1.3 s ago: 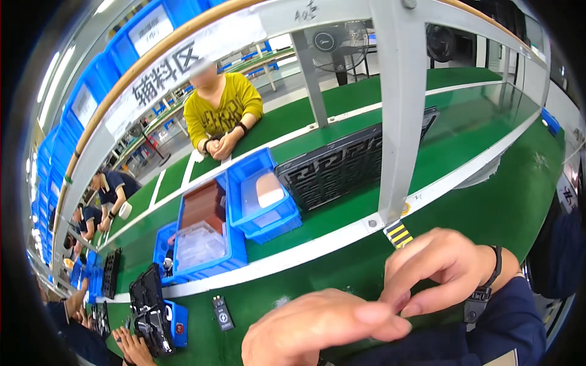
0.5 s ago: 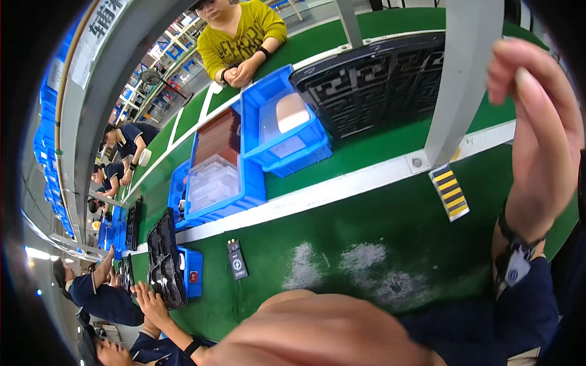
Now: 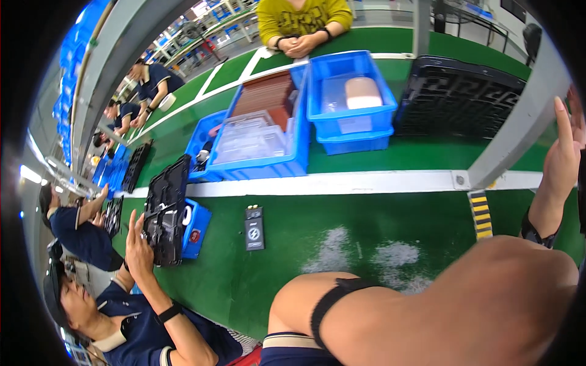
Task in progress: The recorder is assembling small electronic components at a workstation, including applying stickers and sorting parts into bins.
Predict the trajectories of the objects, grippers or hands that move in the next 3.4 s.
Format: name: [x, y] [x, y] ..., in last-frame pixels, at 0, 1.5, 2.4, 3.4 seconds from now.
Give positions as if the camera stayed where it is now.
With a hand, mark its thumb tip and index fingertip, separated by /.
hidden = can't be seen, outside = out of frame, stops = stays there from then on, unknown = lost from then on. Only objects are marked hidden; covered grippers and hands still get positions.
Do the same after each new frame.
small blue bin with sticker sheets: [349, 93] [334, 88] [272, 88] [274, 87]
left hand: [510, 302]/[523, 257] [351, 128]/[338, 114] [294, 117]/[279, 106] [339, 119]/[347, 93]

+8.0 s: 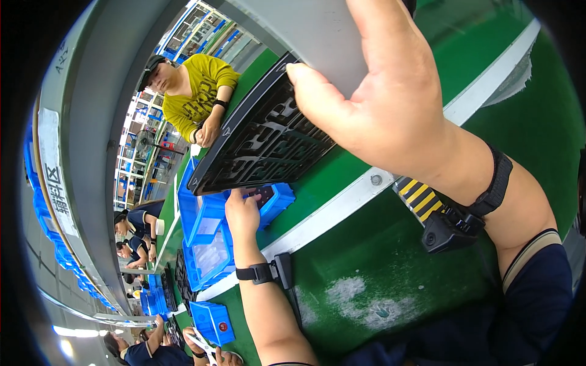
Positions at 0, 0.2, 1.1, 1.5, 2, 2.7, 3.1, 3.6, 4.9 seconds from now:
small blue bin with sticker sheets: [199, 206] [199, 206] [199, 206] [199, 206] [199, 206] [199, 206] [199, 206] [199, 200] [227, 181]
left hand: [248, 200]/[248, 188] [251, 198]/[248, 184] [251, 199]/[250, 186] [253, 200]/[252, 185] [258, 198]/[255, 178] [253, 200]/[247, 175] [252, 196]/[245, 180] [206, 222]/[190, 209] [260, 203]/[249, 189]

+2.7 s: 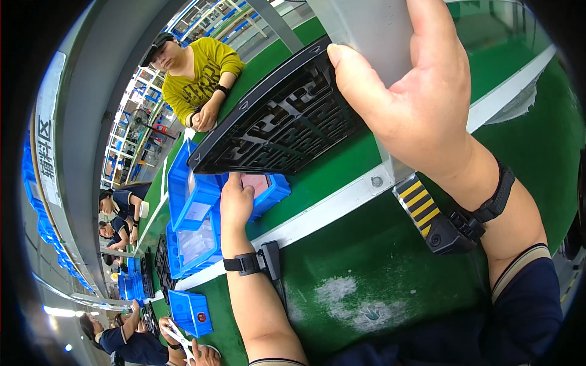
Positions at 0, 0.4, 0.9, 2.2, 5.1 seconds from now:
small blue bin with sticker sheets: [191, 188] [191, 188] [191, 182] [223, 166] [229, 174]
left hand: [246, 189]/[242, 163] [246, 185]/[240, 167] [195, 207]/[179, 192] [256, 191]/[246, 176] [245, 208]/[220, 185]
right hand: [353, 47]/outside [354, 49]/outside [353, 49]/outside [369, 35]/outside [385, 23]/outside

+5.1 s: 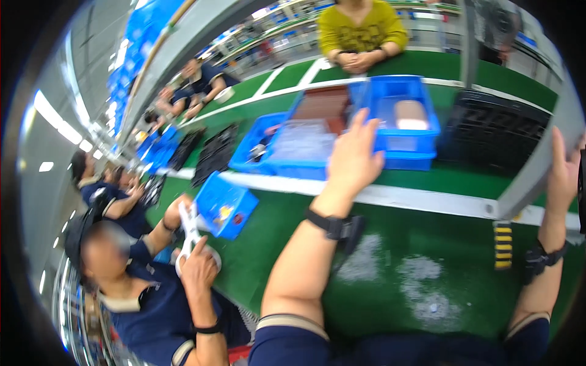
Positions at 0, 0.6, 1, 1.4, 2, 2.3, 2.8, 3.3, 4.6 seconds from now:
left hand: [376, 155]/[375, 122] [345, 157]/[350, 122] [354, 159]/[357, 124] stops

